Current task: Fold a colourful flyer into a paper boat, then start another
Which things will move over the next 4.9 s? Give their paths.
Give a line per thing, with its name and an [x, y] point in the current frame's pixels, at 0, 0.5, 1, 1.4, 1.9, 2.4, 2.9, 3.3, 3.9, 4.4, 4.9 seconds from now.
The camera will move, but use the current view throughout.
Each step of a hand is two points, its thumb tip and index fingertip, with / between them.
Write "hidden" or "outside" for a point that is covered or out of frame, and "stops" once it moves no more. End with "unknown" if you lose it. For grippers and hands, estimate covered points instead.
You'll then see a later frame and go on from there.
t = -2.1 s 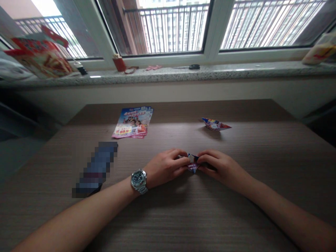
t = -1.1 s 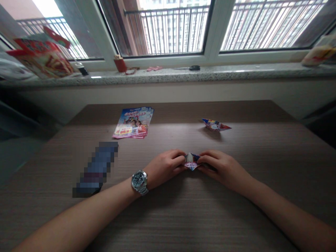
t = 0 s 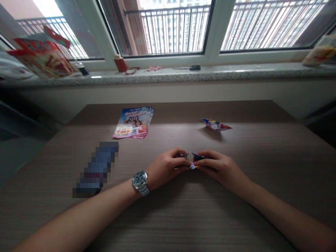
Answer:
left hand: [188, 169]/[191, 166] [187, 166]/[190, 165] [186, 164]/[189, 160] [184, 160]/[188, 158] [184, 160]/[185, 157] [189, 171]/[195, 159] [188, 172]/[194, 159] [188, 171]/[195, 159] [185, 163]/[190, 159] [188, 165]/[189, 162] [188, 166]/[189, 165]
right hand: [200, 167]/[194, 166] [200, 165]/[196, 166] [199, 164]/[199, 159] [198, 163]/[196, 162] [197, 168]/[189, 159] [202, 161]/[194, 155] [202, 161]/[194, 154] [201, 162]/[193, 154] [200, 164]/[192, 156] [201, 164]/[194, 160] [197, 168]/[192, 166]

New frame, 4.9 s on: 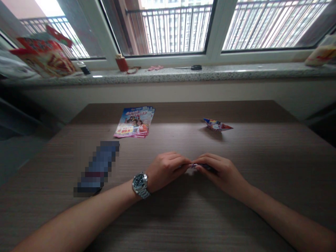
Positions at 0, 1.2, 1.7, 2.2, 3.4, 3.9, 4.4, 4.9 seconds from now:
colourful folded flyer boat: [193, 167] [193, 167] [193, 164] [194, 167] [194, 165] [193, 163] [193, 162] [194, 159]
left hand: [189, 166]/[190, 165] [187, 165]/[187, 167] [188, 164]/[188, 166] [191, 167]/[191, 166] [188, 163]/[188, 165] [187, 161]/[187, 162] [186, 159]/[185, 160] [189, 166]/[191, 155]
right hand: [198, 167]/[193, 166] [200, 166]/[196, 168] [200, 167]/[194, 163] [199, 169]/[193, 167] [201, 167]/[195, 167] [202, 165]/[196, 163] [203, 164]/[198, 164] [204, 160]/[198, 157]

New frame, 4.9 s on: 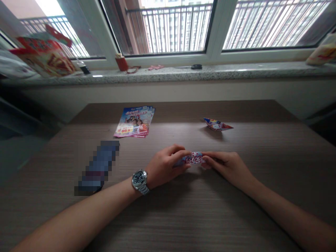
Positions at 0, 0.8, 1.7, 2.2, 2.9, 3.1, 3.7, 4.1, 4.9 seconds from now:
left hand: [189, 166]/[191, 154] [187, 161]/[190, 157] [188, 165]/[190, 156] [186, 161]/[188, 159] [187, 163]/[192, 156] [187, 165]/[191, 157] [189, 166]/[192, 161] [184, 159]/[187, 157] [193, 169]/[198, 158]
right hand: [204, 160]/[198, 157] [202, 165]/[197, 153] [201, 162]/[197, 159] [201, 161]/[197, 161] [201, 160]/[195, 157] [201, 160]/[194, 157] [198, 166]/[192, 161] [202, 162]/[200, 162] [197, 165]/[195, 161]

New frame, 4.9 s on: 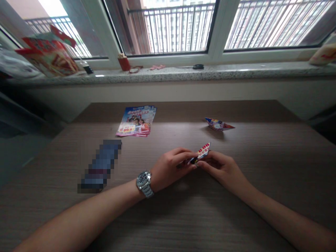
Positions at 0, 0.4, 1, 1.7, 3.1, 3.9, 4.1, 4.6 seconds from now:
left hand: [195, 167]/[199, 157] [195, 166]/[201, 157] [194, 165]/[199, 155] [194, 168]/[198, 154] [192, 168]/[198, 152] [190, 164]/[198, 153] [188, 162]/[197, 152] [188, 162]/[196, 151]
right hand: [199, 164]/[197, 160] [200, 163]/[198, 161] [197, 165]/[200, 156] [198, 166]/[199, 159] [197, 168]/[197, 160] [203, 159]/[205, 144] [203, 159]/[204, 145] [203, 158]/[203, 150]

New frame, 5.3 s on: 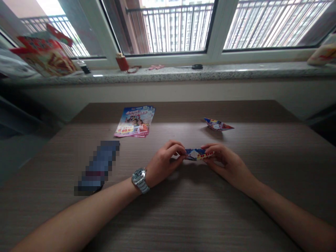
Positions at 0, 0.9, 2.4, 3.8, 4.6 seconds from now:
left hand: [184, 156]/[187, 154] [185, 159]/[189, 158] [186, 162]/[190, 162] [185, 159]/[188, 155] [185, 158]/[187, 158]
right hand: [207, 161]/[207, 156] [206, 161]/[199, 157] [211, 164]/[199, 160] [210, 157]/[208, 151] [227, 137]/[225, 132]

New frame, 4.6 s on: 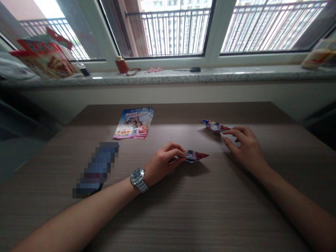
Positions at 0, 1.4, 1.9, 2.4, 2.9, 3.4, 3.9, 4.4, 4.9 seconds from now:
colourful folded flyer boat: [192, 156] [191, 146] [189, 142] [193, 149] [194, 151] [194, 152] [196, 152] [195, 152] [192, 153]
colourful paper boat: [216, 127] [200, 150] [190, 157] [193, 158] stops
left hand: [183, 160]/[185, 159] [179, 153]/[181, 152] [177, 149]/[180, 148] [181, 155]/[184, 154] [182, 158]/[186, 157] [182, 159]/[187, 158] [183, 160]/[188, 159] [184, 161]/[189, 159] [177, 159]/[189, 150]
right hand: [225, 138]/[223, 133] [216, 150]/[211, 147] [213, 158]/[206, 159] [213, 158]/[206, 158] [212, 157]/[209, 156] [212, 156]/[210, 157] [211, 159]/[210, 151] [210, 160]/[204, 149] [211, 158]/[206, 152]

